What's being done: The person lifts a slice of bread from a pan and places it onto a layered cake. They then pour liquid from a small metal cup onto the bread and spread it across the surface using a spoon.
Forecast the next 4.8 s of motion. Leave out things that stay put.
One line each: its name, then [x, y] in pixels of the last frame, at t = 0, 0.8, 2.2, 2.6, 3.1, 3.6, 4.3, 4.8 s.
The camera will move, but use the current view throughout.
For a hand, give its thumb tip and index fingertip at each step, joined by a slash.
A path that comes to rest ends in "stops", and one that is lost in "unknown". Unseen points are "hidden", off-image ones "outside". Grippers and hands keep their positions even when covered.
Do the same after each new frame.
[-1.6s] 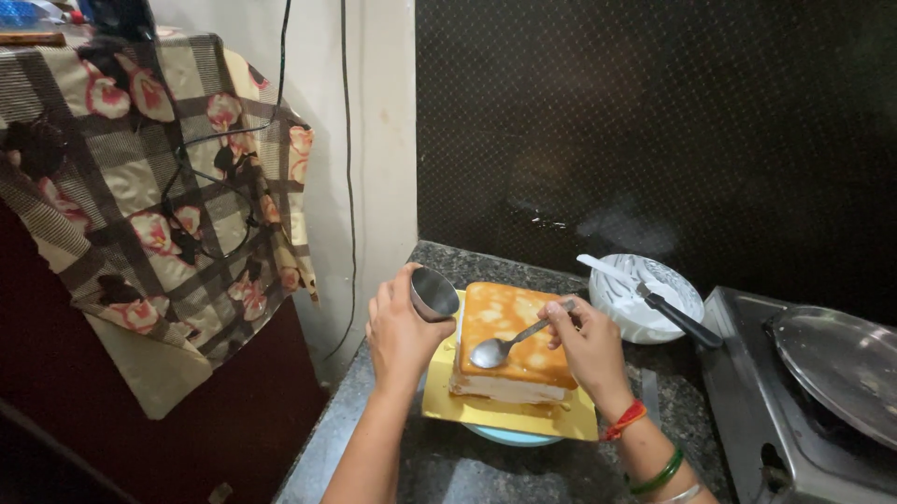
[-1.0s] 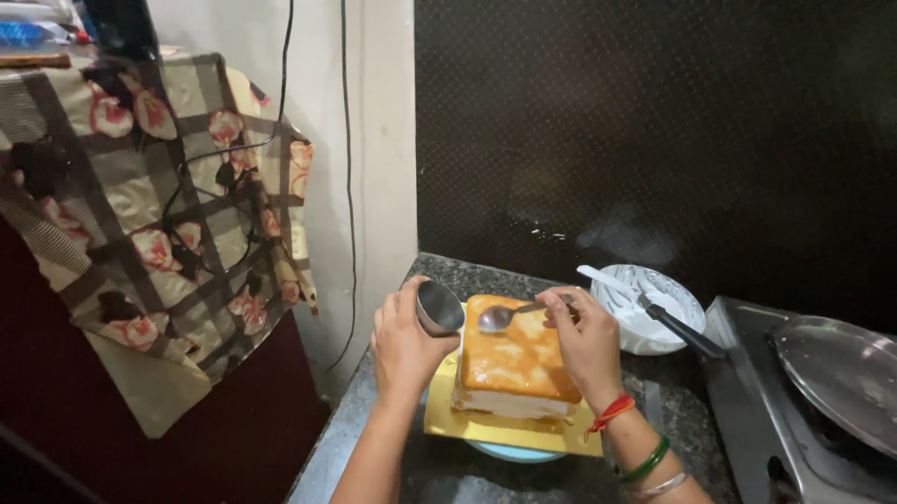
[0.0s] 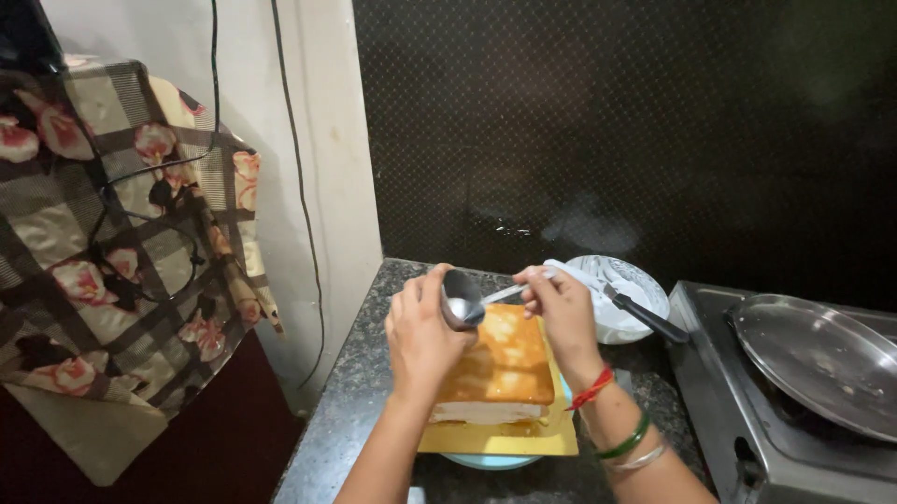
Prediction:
small steel cup: [460, 301] [405, 311] [428, 309] [484, 301] [472, 292] [428, 297] stops
steel spoon: [491, 298] [500, 324] [553, 321] [521, 291] [522, 294] [557, 327] [571, 340] [565, 312]
left hand: [470, 330]/[444, 268] [425, 336]/[387, 281] [448, 339]/[411, 277] [490, 330]/[471, 266] [481, 318]/[461, 257] [443, 323]/[411, 265] stops
right hand: [532, 273]/[518, 282] [540, 300]/[530, 309] [596, 305]/[583, 309] [552, 272]/[537, 279] [577, 267]/[562, 275] [602, 306]/[589, 314] [616, 317]/[602, 325] [602, 293]/[592, 299]

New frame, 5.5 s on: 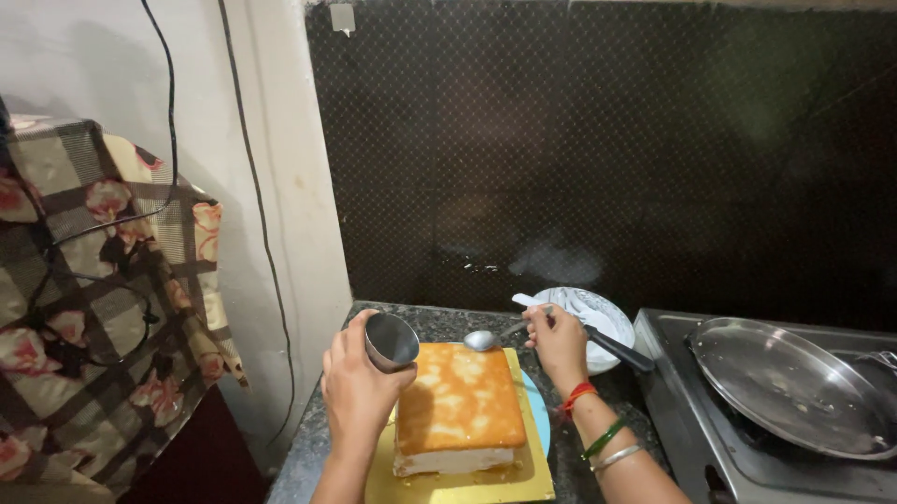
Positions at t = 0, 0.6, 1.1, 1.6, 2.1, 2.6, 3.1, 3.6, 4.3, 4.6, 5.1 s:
small steel cup: [390, 343] [398, 347] [409, 351] [455, 356] [398, 352] [393, 357] [369, 356] [355, 356] [367, 354] [406, 348] [368, 356]
steel spoon: [506, 332] [518, 336] [497, 311] [476, 347] [511, 351] [502, 354] [460, 340] [434, 330] [425, 315] [424, 335] [459, 336]
left hand: [409, 368]/[367, 313] [417, 375]/[379, 316] [430, 383]/[390, 314] [458, 386]/[437, 322] [411, 380]/[375, 320] [411, 387]/[371, 321] [388, 378]/[346, 326] [372, 379]/[329, 323] [394, 380]/[344, 321] [419, 371]/[383, 315] [387, 382]/[346, 328]
right hand: [534, 308]/[526, 316] [550, 321]/[543, 325] [552, 298]/[537, 302] [497, 322]/[486, 335] [550, 321]/[539, 331] [537, 326]/[528, 333] [491, 311]/[485, 320] [462, 304]/[455, 313] [460, 290]/[451, 297] [429, 320]/[424, 332] [494, 303]/[485, 314]

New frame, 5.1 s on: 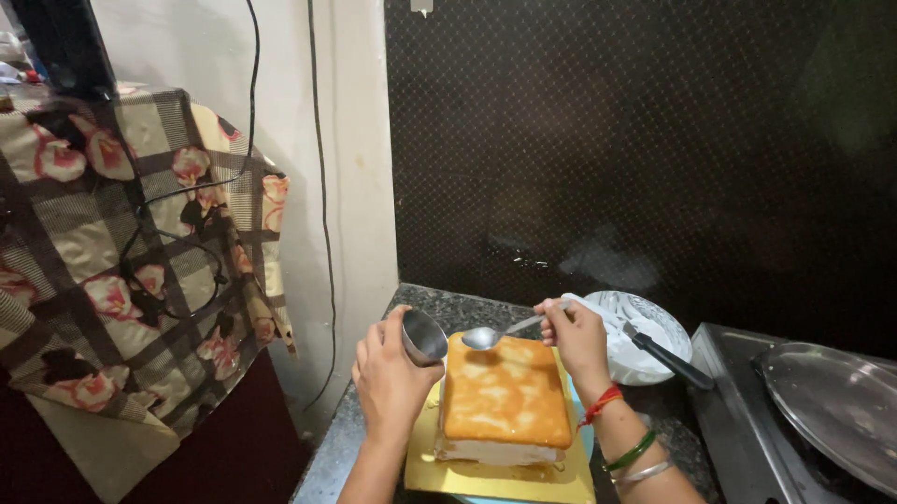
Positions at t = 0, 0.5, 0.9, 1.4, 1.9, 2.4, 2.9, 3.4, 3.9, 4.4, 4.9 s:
small steel cup: [422, 339] [417, 338] [420, 338] [417, 339] [434, 338] [489, 347] [445, 343] [445, 344] [445, 343] [437, 343] [436, 343]
steel spoon: [509, 330] [496, 339] [503, 354] [497, 336] [528, 331] [503, 341] [538, 341] [541, 361] [572, 366] [535, 369] [517, 378]
left hand: [437, 366]/[403, 308] [433, 364]/[398, 308] [435, 364]/[401, 307] [431, 364]/[396, 307] [450, 370]/[415, 308] [493, 377]/[472, 312] [458, 375]/[426, 313] [461, 373]/[426, 311] [458, 371]/[426, 311] [451, 373]/[418, 312] [448, 371]/[416, 312]
right hand: [549, 301]/[537, 312] [529, 312]/[520, 321] [534, 321]/[526, 333] [530, 310]/[521, 317] [563, 316]/[554, 320] [512, 324]/[502, 333] [586, 316]/[571, 325] [584, 334]/[571, 344] [618, 339]/[605, 349] [578, 339]/[566, 347] [554, 342]/[544, 353]

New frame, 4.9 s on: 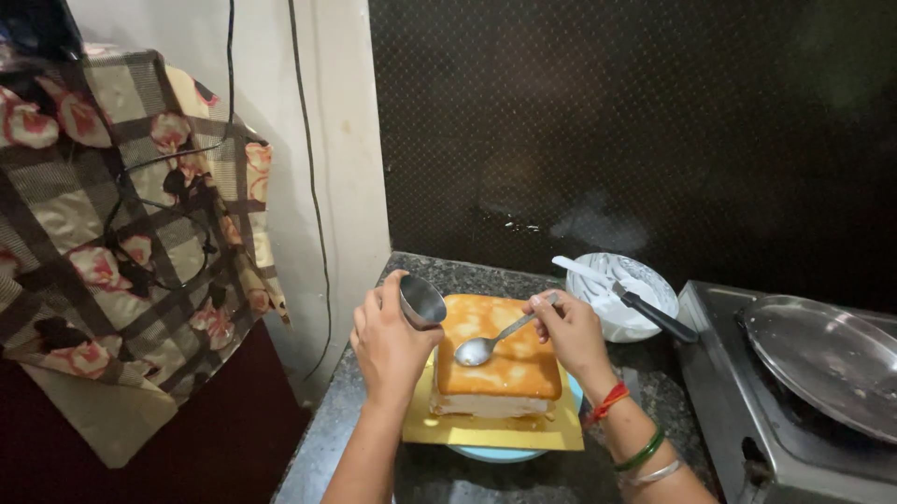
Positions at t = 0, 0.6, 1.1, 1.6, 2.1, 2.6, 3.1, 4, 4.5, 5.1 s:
small steel cup: [421, 304] [424, 305] [433, 303] [489, 316] [518, 319] [535, 268] [526, 255] [496, 272] stops
steel spoon: [502, 336] [538, 339] [565, 316] [518, 308] [533, 291] [572, 239] [523, 230] [492, 248] stops
left hand: [434, 330]/[400, 273] [439, 329]/[404, 273] [448, 332]/[411, 271] [494, 348]/[470, 277] [518, 341]/[495, 277] [533, 296]/[483, 216] [446, 254]/[449, 226] [396, 292]/[401, 282] [397, 319]/[405, 303] [402, 323]/[409, 306]
right hand: [537, 300]/[528, 311] [573, 299]/[563, 311] [603, 288]/[593, 294] [522, 296]/[508, 287] [491, 335]/[513, 261] [534, 271]/[550, 221] [520, 256]/[538, 232] [559, 279]/[548, 285] [603, 349]/[570, 345] [603, 345]/[559, 336]

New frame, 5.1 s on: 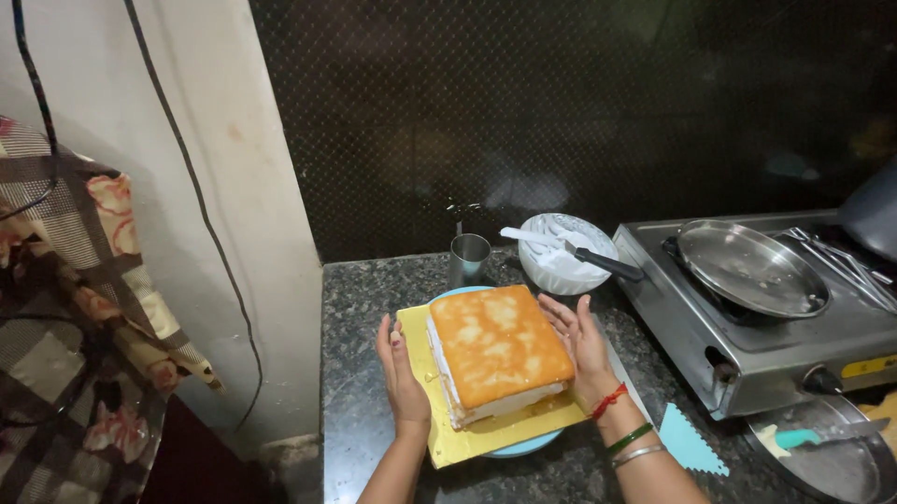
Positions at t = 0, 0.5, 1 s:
right hand: [586, 297]/[538, 299] [601, 297]/[550, 298] [606, 302]/[561, 302]

